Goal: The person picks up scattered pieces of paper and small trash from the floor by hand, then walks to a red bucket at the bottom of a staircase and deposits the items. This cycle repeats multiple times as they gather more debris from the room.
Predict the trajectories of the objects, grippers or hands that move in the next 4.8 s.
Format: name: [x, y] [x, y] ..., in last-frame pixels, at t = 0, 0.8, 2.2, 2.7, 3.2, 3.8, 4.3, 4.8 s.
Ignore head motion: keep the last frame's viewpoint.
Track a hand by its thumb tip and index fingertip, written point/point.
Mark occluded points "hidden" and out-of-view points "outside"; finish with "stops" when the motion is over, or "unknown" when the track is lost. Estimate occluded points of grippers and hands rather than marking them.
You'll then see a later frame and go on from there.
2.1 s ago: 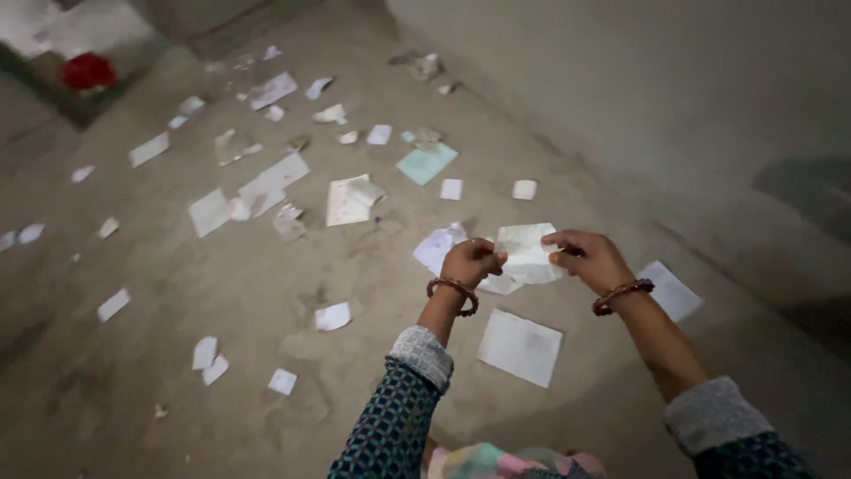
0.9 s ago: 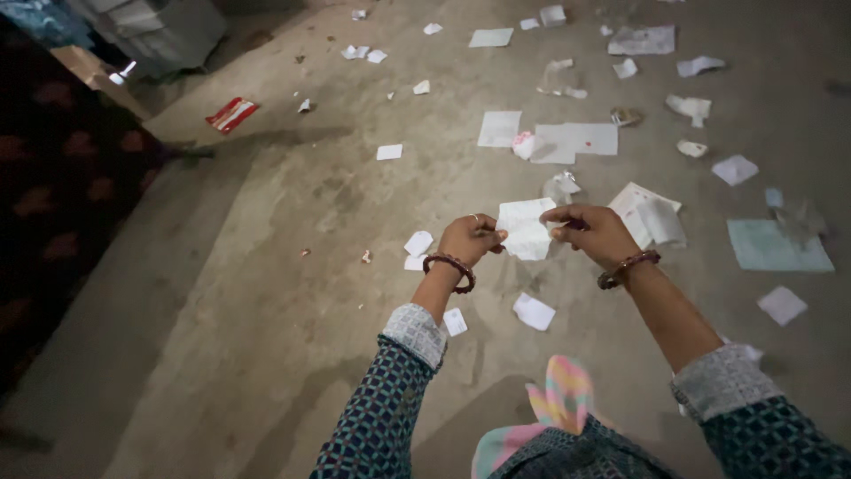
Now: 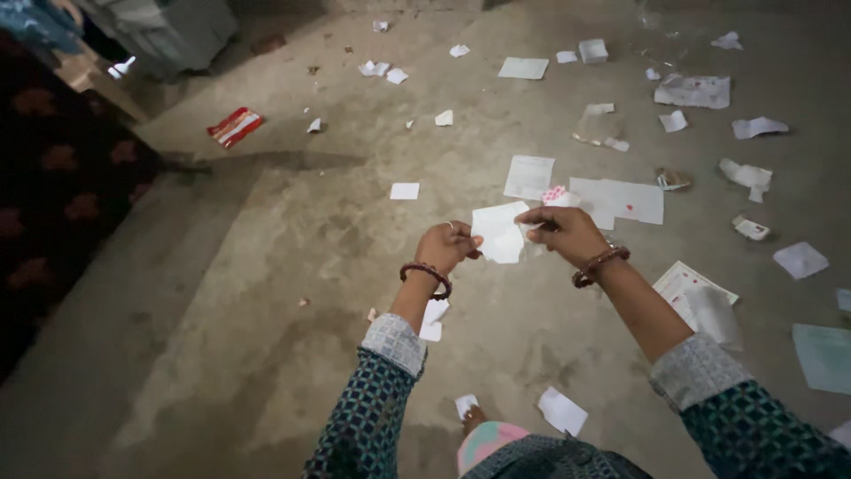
small creased white paper: [500, 232] [476, 120] [480, 0] outside outside outside outside outside
left hand: [480, 240]/[475, 239] [457, 111]/[453, 115] outside outside outside outside outside outside
right hand: [531, 239]/[522, 222] [494, 99]/[487, 91] outside outside outside outside outside outside

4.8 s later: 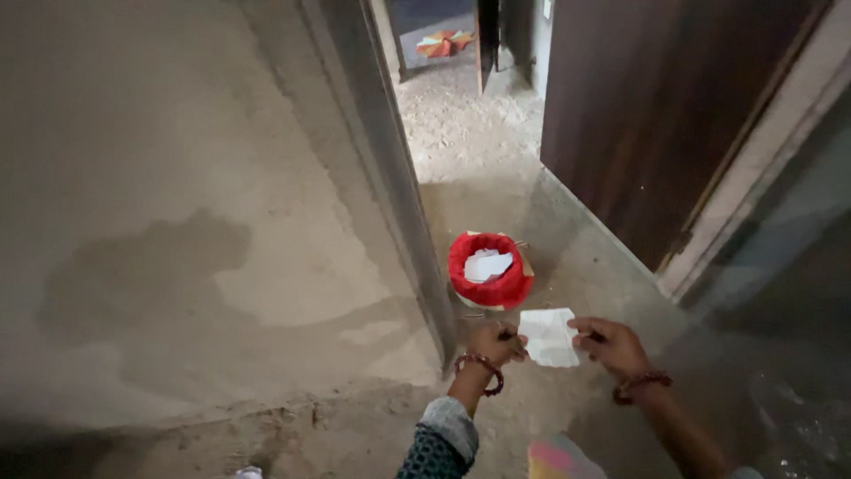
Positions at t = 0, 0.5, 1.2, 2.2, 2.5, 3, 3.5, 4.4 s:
small creased white paper: [548, 337] [542, 271] [514, 246] [492, 259] [492, 259] [492, 259] [492, 259] hidden
left hand: [523, 339]/[519, 336] [521, 268]/[519, 265] [497, 238]/[489, 237] [485, 218]/[471, 215] [481, 206]/[463, 204] [473, 218]/[456, 223] [475, 332]/[440, 333] outside
right hand: [576, 340]/[570, 324] [564, 257]/[559, 250] [527, 226]/[524, 221] [510, 225]/[506, 224] [488, 211]/[485, 209] [471, 232]/[464, 232] [459, 314]/[439, 313] outside

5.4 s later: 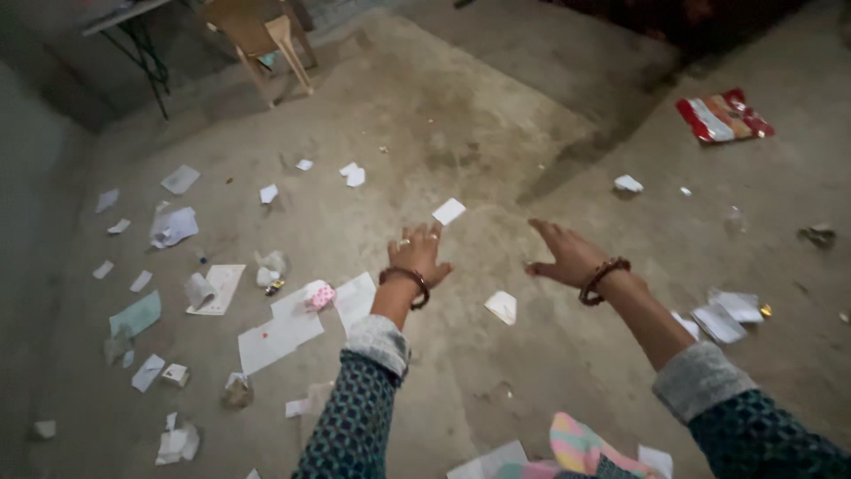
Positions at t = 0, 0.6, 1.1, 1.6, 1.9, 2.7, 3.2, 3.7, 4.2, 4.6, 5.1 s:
left hand: [449, 270]/[436, 225] [411, 190]/[390, 156] [361, 153]/[340, 129] [293, 116]/[272, 97] [273, 101]/[251, 84] [250, 75]/[229, 63] [204, 72]/[182, 62] [184, 61]/[164, 51] [167, 62]/[148, 56] [150, 63]/[132, 58] [130, 35]/[113, 29]
right hand: [527, 270]/[533, 218] [457, 170]/[456, 133] [391, 138]/[383, 114] [332, 105]/[325, 89] [311, 84]/[304, 71] [279, 59]/[273, 52] [231, 59]/[225, 52] [208, 50]/[202, 46] [183, 44]/[175, 41] [167, 40]/[159, 38] [138, 22]/[129, 17]

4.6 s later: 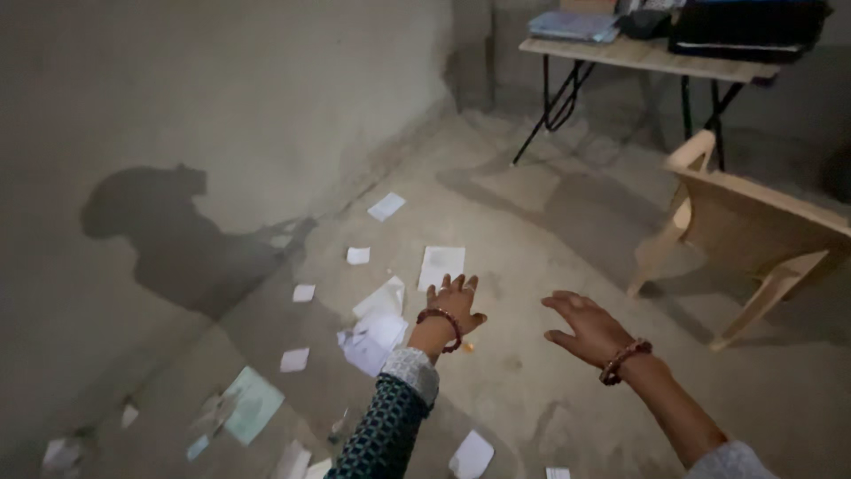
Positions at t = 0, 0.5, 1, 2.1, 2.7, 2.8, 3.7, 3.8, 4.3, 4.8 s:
stapled white printed document: [441, 266] [441, 266] [441, 266] [441, 266] [441, 266] [441, 266] [439, 268] [443, 269] [453, 252] [445, 211]
left hand: [483, 321]/[473, 276] [522, 216]/[512, 179] [510, 187]/[497, 159] [445, 171]/[432, 159] [435, 244]/[424, 251] [438, 257]/[428, 265] [447, 285]/[442, 308] [446, 289]/[440, 309] [444, 276]/[443, 282] [425, 243]/[420, 248]
right hand: [546, 334]/[545, 301] [555, 209]/[554, 182] [534, 173]/[529, 152] [458, 146]/[454, 138] [451, 205]/[451, 204] [457, 223]/[457, 221] [456, 262]/[454, 246] [457, 258]/[457, 250] [471, 245]/[474, 247] [462, 198]/[465, 202]

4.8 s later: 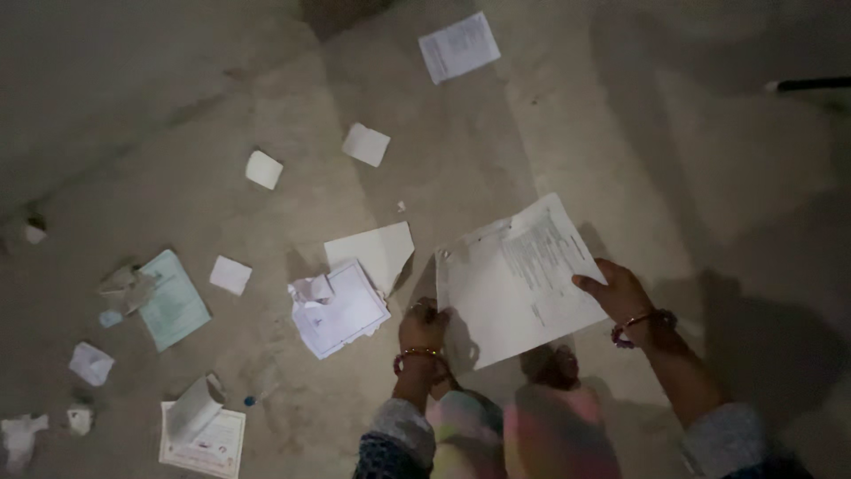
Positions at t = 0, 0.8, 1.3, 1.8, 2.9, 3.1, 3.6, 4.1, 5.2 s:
stapled white printed document: [521, 282] [479, 327] [290, 287] [169, 460] outside outside outside outside outside
left hand: [448, 313]/[435, 309] [319, 326]/[298, 328] [195, 319]/[190, 323] outside outside outside outside outside outside
right hand: [577, 278]/[580, 267] [608, 330]/[598, 303] [597, 197]/[542, 161] [402, 242]/[392, 202] outside outside outside outside outside

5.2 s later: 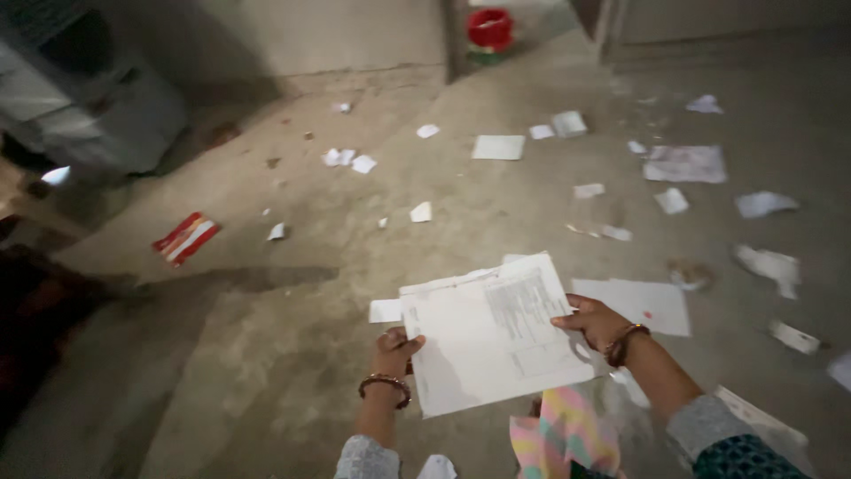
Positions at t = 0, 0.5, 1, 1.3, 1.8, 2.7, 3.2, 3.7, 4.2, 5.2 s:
stapled white printed document: [492, 334] [431, 247] [415, 190] [411, 152] [438, 116] [478, 62] [497, 26] [520, 1] outside outside
left hand: [422, 339]/[416, 337] [370, 269]/[367, 269] [355, 210]/[355, 212] [359, 165]/[359, 166] [392, 128]/[392, 128] [436, 74]/[433, 74] [464, 23]/[463, 24] [484, 4]/[482, 6] outside/[482, 0] outside
right hand: [556, 322]/[547, 307] [472, 226]/[464, 222] [447, 166]/[443, 164] [444, 137]/[444, 137] [470, 98]/[468, 100] [508, 38]/[516, 43] [531, 15]/[532, 22] outside outside outside

